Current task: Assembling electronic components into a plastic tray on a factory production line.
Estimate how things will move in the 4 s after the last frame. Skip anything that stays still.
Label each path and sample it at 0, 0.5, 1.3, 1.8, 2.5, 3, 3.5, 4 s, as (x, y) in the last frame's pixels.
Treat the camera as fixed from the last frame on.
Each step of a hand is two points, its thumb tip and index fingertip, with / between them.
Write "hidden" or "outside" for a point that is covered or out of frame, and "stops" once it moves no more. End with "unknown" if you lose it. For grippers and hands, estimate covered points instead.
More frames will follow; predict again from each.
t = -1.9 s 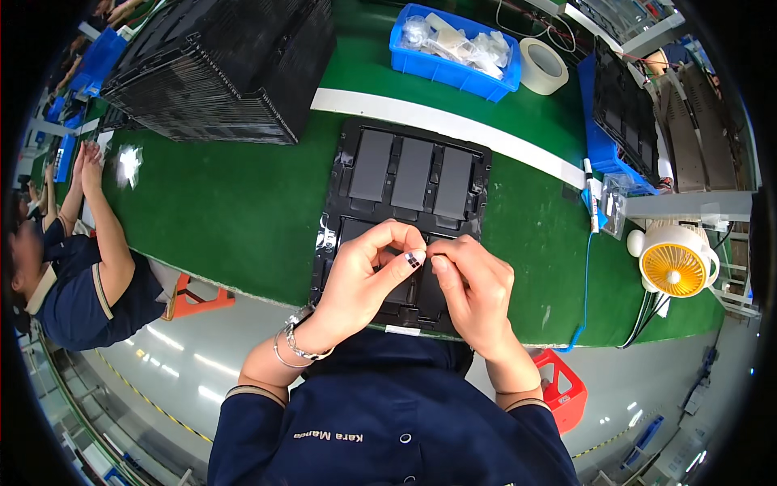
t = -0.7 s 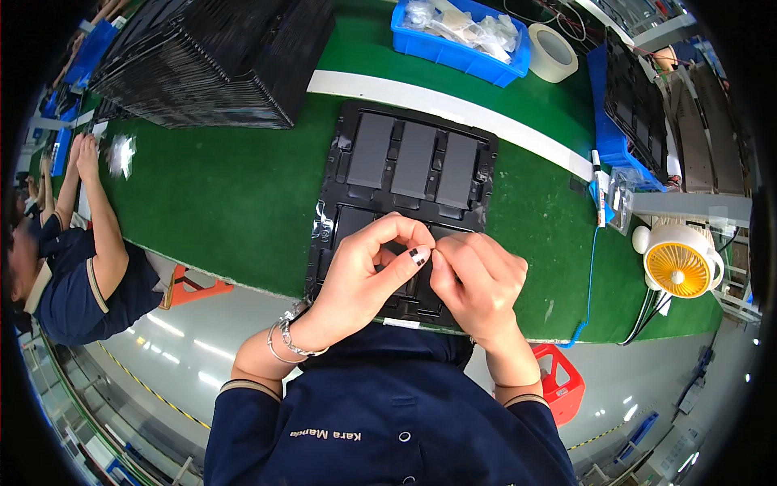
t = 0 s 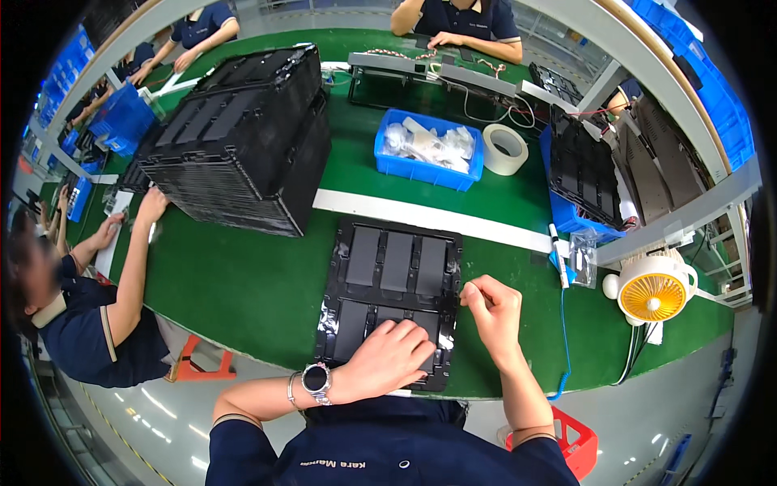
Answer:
flat black battery: (424, 338) (429, 339) (390, 245) (390, 257) (400, 267) (399, 256) stops
left hand: (422, 373)/(423, 351) (429, 355)/(447, 325) (402, 288)/(416, 273) (411, 297)/(428, 287) (419, 304)/(431, 295) (419, 309)/(429, 300) (414, 313)/(418, 308) (411, 319)/(415, 312)
right hand: (467, 287)/(467, 294) (484, 266)/(477, 275) (456, 287)/(453, 297) (450, 289)/(448, 297) (449, 292)/(446, 296) (440, 299)/(439, 304) (430, 310)/(428, 314) (427, 313)/(428, 318)

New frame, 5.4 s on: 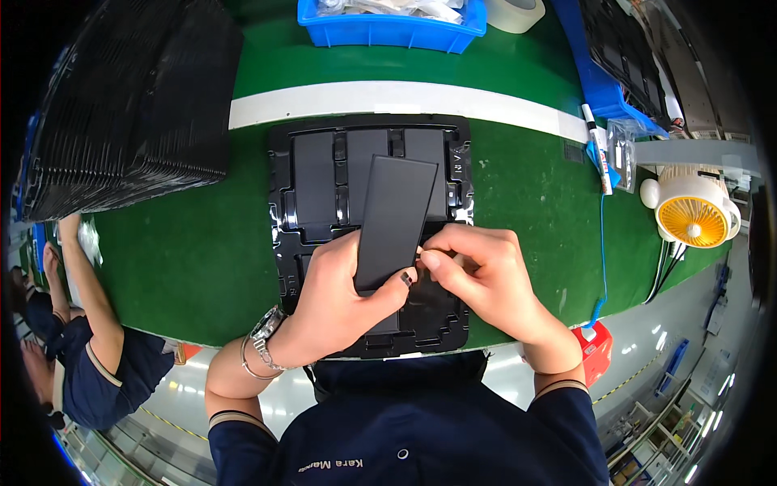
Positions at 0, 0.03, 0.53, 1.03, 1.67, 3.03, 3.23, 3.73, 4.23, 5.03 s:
flat black battery: (393, 225) (393, 224) (392, 215) (393, 218) (381, 208) (391, 218) (391, 219) (425, 264) (437, 262) (427, 272)
flat black battery: (385, 323) (385, 323) (385, 323) (385, 323) (385, 323) (385, 323) (385, 323) hidden hidden (366, 290)
small white-handled blade tool: hidden hidden (460, 231) (447, 238) (536, 188) stops
left hand: (403, 274)/(405, 254) (402, 273)/(404, 253) (412, 272)/(406, 223) (414, 271)/(407, 221) (408, 258)/(395, 209) (413, 274)/(396, 221) (413, 272)/(393, 219) (418, 274)/(436, 310) (407, 257)/(419, 294) (373, 328)/(337, 252)
right hand: (426, 257)/(433, 258) (426, 255)/(434, 256) (441, 242)/(432, 238) (430, 255)/(427, 260) (430, 239)/(434, 232) (422, 254)/(423, 256) (420, 253)/(425, 252) (447, 225)/(454, 235) (454, 223)/(441, 196) (454, 282)/(452, 263)

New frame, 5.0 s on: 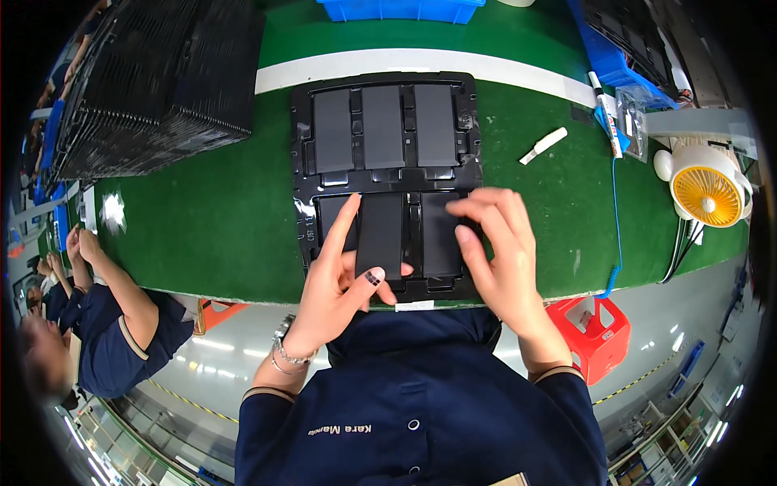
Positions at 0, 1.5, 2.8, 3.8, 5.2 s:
flat black battery: (333, 225) (333, 225) (333, 225) (347, 240) (391, 270)
left hand: (385, 273)/(353, 202) (404, 265)/(380, 236) (350, 279)/(343, 251) (372, 275)/(347, 232) (389, 273)/(414, 303)
right hand: (464, 229)/(461, 208) (408, 255)/(410, 259) (421, 198)/(413, 172) (380, 265)/(385, 266) (397, 240)/(419, 229)

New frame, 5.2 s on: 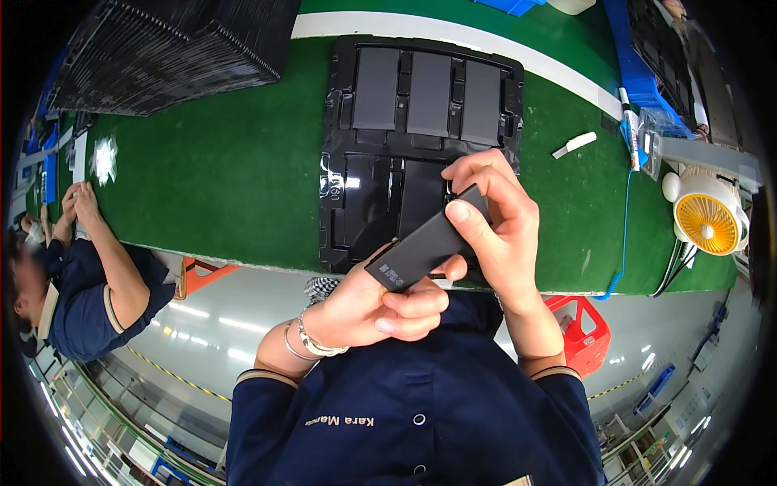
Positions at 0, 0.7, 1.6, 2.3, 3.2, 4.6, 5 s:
flat black battery: (427, 241) (366, 201) hidden hidden hidden hidden hidden
flat black battery: (375, 89) (367, 93) (368, 182) (381, 185) (378, 188) (380, 75) (380, 75)
flat black battery: (429, 94) (429, 94) (429, 94) (429, 94) (429, 94) (410, 139) (389, 149)
left hand: (426, 243)/(450, 278) (343, 235)/(339, 177) (364, 215)/(392, 191) (407, 238)/(375, 192) (408, 242)/(381, 191) (361, 151)/(392, 134) (417, 201)/(393, 146)
right hand: (441, 208)/(459, 202) (387, 119)/(380, 89) (418, 203)/(419, 206) (418, 220)/(421, 219) (421, 221)/(417, 220) (423, 196)/(419, 179) (441, 187)/(439, 189)

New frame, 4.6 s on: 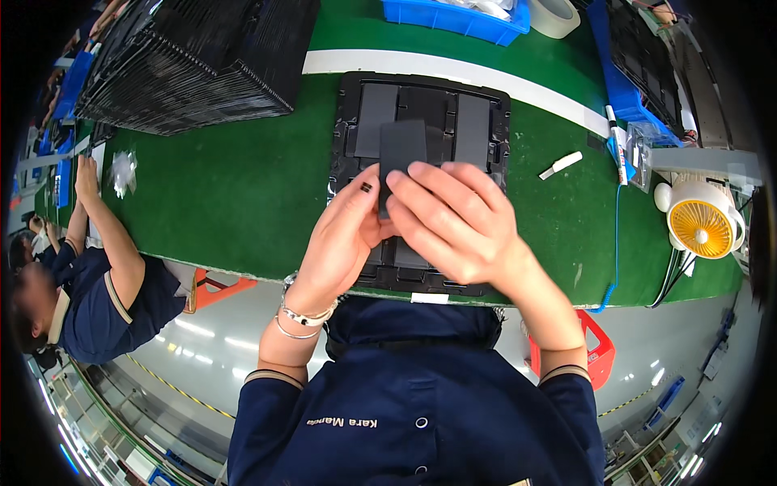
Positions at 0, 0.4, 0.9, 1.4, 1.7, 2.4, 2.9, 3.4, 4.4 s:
flat black battery: (403, 168) (384, 176) (387, 182) (386, 184) (389, 186) (444, 207) (425, 130) (431, 113) (431, 113)
flat black battery: (472, 131) (472, 131) (472, 131) (472, 131) (472, 131) (472, 131) (466, 131) (424, 174) (416, 185)
left hand: (362, 178)/(390, 162) (409, 221)/(389, 174) (408, 235)/(389, 181) (401, 234)/(376, 184) (408, 235)/(387, 182) (420, 215)/(458, 247) (402, 158)/(397, 108) (408, 189)/(422, 163) (433, 235)/(411, 175)
right hand: (415, 216)/(410, 202) (428, 209)/(428, 210) (419, 218)/(419, 223) (421, 218)/(416, 221) (419, 222)/(417, 224) (455, 182)/(467, 180) (476, 171)/(475, 130) (458, 220)/(463, 206) (450, 215)/(445, 215)

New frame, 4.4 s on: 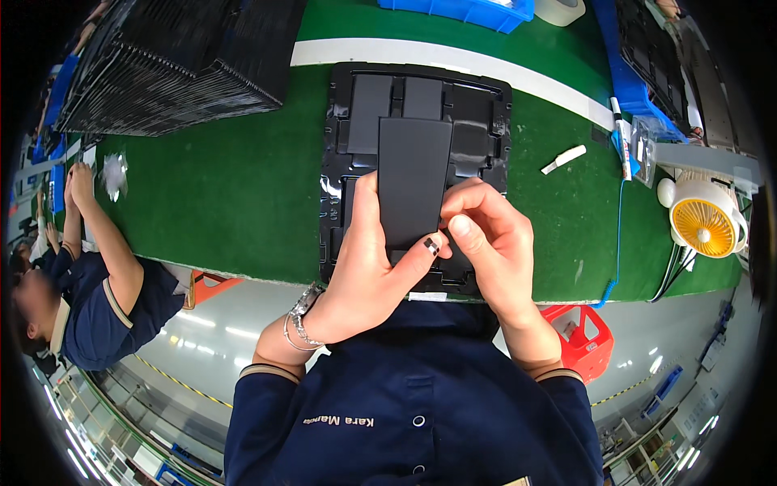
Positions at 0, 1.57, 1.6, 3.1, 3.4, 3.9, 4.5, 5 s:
flat black battery: hidden hidden hidden (461, 225) (477, 233) outside (116, 6) outside
flat black battery: (422, 215) (422, 215) (422, 215) (418, 226) (429, 235) (128, 36) (85, 46) (96, 33)
flat black battery: (369, 213) (369, 213) (369, 213) (365, 226) (367, 234) (79, 87) (62, 82) (71, 71)
flat black battery: (369, 113) (369, 113) (369, 113) (374, 106) (379, 88) hidden hidden hidden
flat black battery: (422, 103) (422, 103) (422, 103) (433, 113) (442, 105) hidden hidden hidden
flat black battery: (413, 185) (464, 220) (464, 217) (483, 123) (490, 124) hidden hidden hidden
left hand: (431, 237)/(408, 175) (451, 215)/(480, 245) (447, 212)/(476, 238) (350, 214)/(331, 172) (342, 214)/(338, 177) unknown
right hand: (449, 218)/(444, 217) (480, 186)/(481, 173) (479, 185)/(478, 168) (474, 169)/(474, 124) (553, 125)/(556, 100) (582, 117)/(575, 107) (555, 207)/(569, 180) (479, 66)/(488, 13)

